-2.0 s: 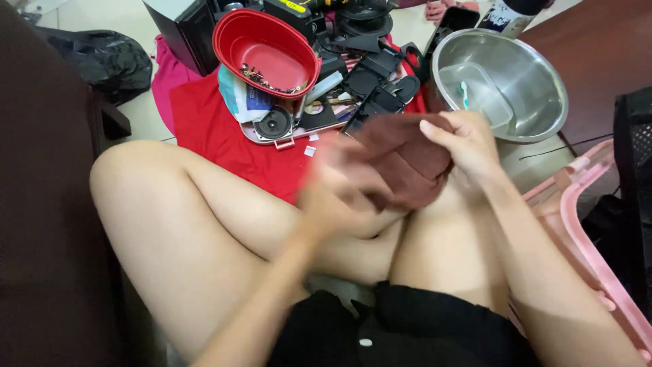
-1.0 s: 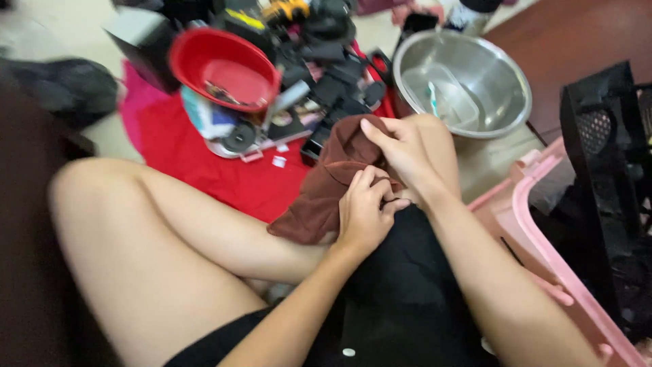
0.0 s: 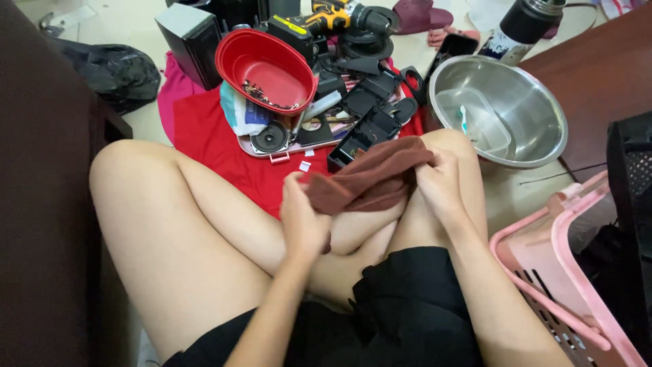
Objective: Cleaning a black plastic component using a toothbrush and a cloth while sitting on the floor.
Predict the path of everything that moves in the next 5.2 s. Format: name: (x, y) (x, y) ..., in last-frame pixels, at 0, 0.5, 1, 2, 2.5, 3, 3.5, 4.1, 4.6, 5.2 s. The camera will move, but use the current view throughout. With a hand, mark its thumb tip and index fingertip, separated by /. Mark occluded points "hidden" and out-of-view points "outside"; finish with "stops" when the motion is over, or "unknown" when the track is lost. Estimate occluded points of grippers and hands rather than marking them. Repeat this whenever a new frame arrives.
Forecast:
brown cloth: (369, 177) (432, 248) (398, 230) stops
open black plastic speaker housing: (364, 139) (364, 139) (364, 139) (364, 139) (364, 139) (352, 143) (302, 173) (303, 167) stops
left hand: (338, 207)/(315, 181) (337, 213)/(331, 202) (315, 230)/(309, 208) (325, 216)/(324, 211) (316, 203)/(309, 199) (337, 165)/(324, 179) (280, 183)/(258, 185) (286, 163)/(270, 154) (275, 146)/(274, 153) (279, 142)/(277, 151)
right hand: (415, 159)/(405, 154) (475, 189)/(509, 165) (314, 212)/(315, 226) (317, 216)/(318, 235) (314, 207)/(317, 224) (325, 198)/(318, 224) (315, 211)/(314, 228) (434, 143)/(428, 145) (459, 135)/(482, 134) (476, 132)/(484, 131)

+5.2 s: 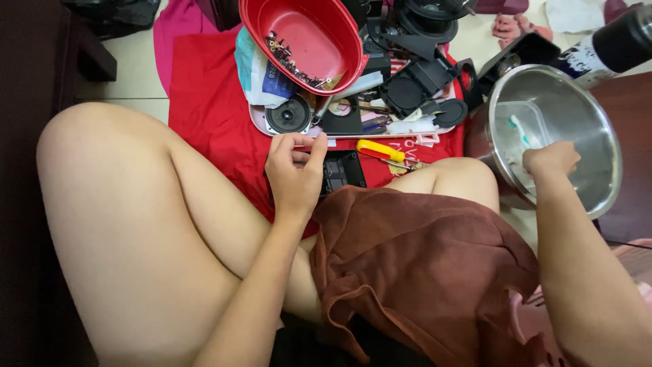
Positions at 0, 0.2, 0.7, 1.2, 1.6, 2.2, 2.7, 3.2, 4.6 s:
open black plastic speaker housing: (341, 171) (341, 171) (341, 171) (341, 171) (341, 171) (341, 171) (324, 179) stops
white and teal toothbrush: (523, 136) (551, 134) (522, 166) (538, 158) (538, 161) (473, 122) (347, 152) (341, 154) (345, 164)
left hand: (322, 139)/(315, 148) (324, 141)/(317, 151) (325, 149)/(316, 160) (328, 153)/(319, 162) (329, 156)/(321, 164) (265, 154)/(259, 149) (244, 145)/(266, 149) (254, 142)/(273, 147) (270, 145)/(283, 142)
right hand: (533, 160)/(542, 161) (553, 161)/(557, 162) (546, 172)/(543, 175) (553, 167)/(549, 172) (561, 166)/(556, 169) (510, 148)/(506, 144) (368, 140)/(369, 143) (366, 135)/(356, 152) (377, 130)/(365, 146)

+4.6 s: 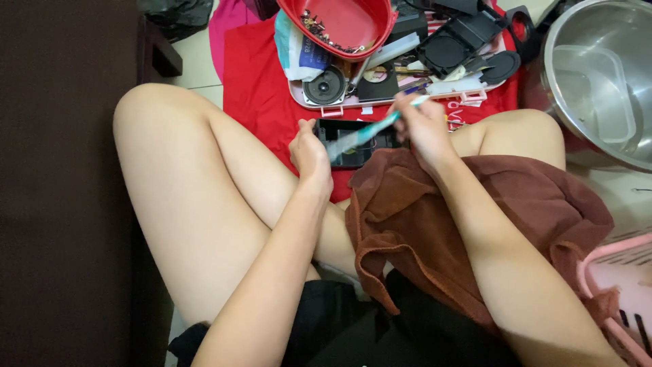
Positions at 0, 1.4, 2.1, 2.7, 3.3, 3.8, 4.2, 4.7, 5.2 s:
open black plastic speaker housing: (354, 143) (358, 145) (359, 145) (365, 141) (397, 132) (393, 133) (411, 133) (413, 133) (409, 152)
white and teal toothbrush: (375, 128) (374, 128) (372, 125) (377, 131) (390, 116) (396, 119) (418, 114) (410, 132) (380, 143)
left hand: (303, 116)/(317, 115) (309, 121)/(319, 119) (312, 121)/(319, 119) (313, 120)/(315, 121) (317, 113)/(315, 117) (313, 119)/(313, 127) (317, 119)/(315, 128) (330, 122)/(327, 129) (376, 188)/(335, 152)
right hand: (404, 91)/(394, 108) (400, 89)/(383, 105) (389, 102)/(380, 110) (404, 86)/(398, 132) (400, 96)/(402, 94) (410, 103)/(409, 103) (437, 98)/(436, 97) (425, 113)/(426, 112) (409, 110)/(406, 104)

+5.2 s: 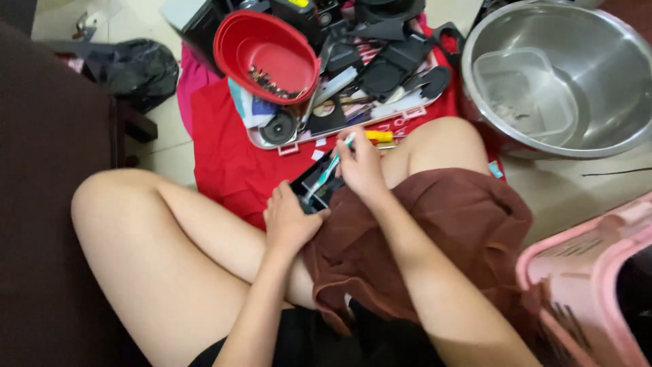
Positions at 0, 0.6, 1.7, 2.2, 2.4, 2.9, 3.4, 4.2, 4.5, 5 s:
white and teal toothbrush: (328, 171) (341, 152) (348, 159) (345, 165) (345, 166) (339, 168) (341, 162) (341, 165) (343, 163) (339, 167)
right hand: (347, 138)/(345, 133) (369, 115)/(370, 104) (367, 130)/(371, 117) (368, 129)/(369, 120) (365, 129)/(366, 115) (336, 151)/(354, 118) (340, 145)/(357, 123) (336, 145)/(353, 124) (339, 143)/(355, 124) (341, 144)/(358, 126)

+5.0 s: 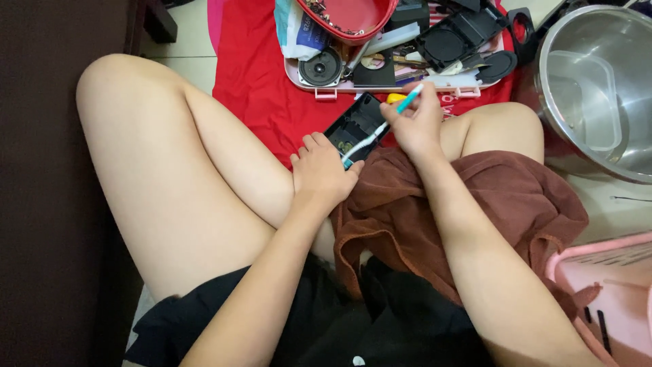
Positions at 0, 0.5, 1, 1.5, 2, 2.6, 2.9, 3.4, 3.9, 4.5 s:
white and teal toothbrush: (383, 125) (390, 122) (393, 119) (389, 116) (408, 111) (377, 123) (377, 131) (375, 132) (383, 120) (424, 88)
right hand: (393, 100)/(417, 84) (397, 95)/(418, 82) (407, 94)/(426, 88) (411, 89)/(430, 85) (426, 86)/(438, 85) (361, 104)/(352, 126) (353, 113)/(353, 138) (358, 105)/(356, 133) (380, 92)/(365, 128) (432, 69)/(441, 69)

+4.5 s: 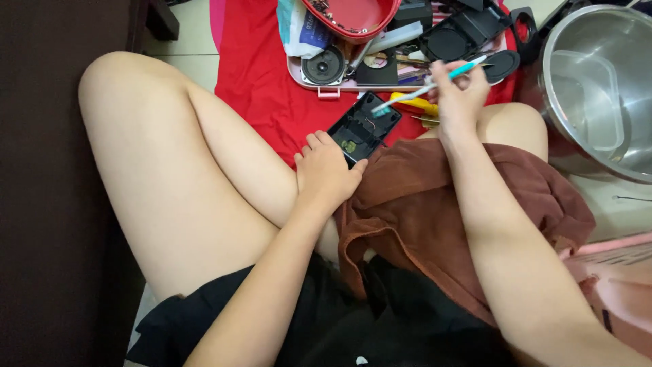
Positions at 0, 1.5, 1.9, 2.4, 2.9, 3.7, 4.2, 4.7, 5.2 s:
open black plastic speaker housing: (363, 128) (360, 128) (361, 130) (360, 130) (347, 141) stops
white and teal toothbrush: (428, 88) (425, 95) (431, 96) (431, 98) (422, 100) (418, 99) (423, 101) (425, 99) (418, 99)
left hand: (361, 161)/(320, 141) (360, 160)/(319, 143) (360, 161)/(319, 143) (360, 161)/(318, 142) (366, 157)/(335, 129) (432, 209)/(416, 159) stops
right hand: (436, 70)/(445, 69) (454, 80)/(478, 63) (448, 84)/(474, 63) (447, 87)/(474, 68) (440, 86)/(463, 69) (435, 86)/(458, 69) (437, 84)/(449, 76) (439, 82)/(453, 74) (434, 84)/(456, 69)

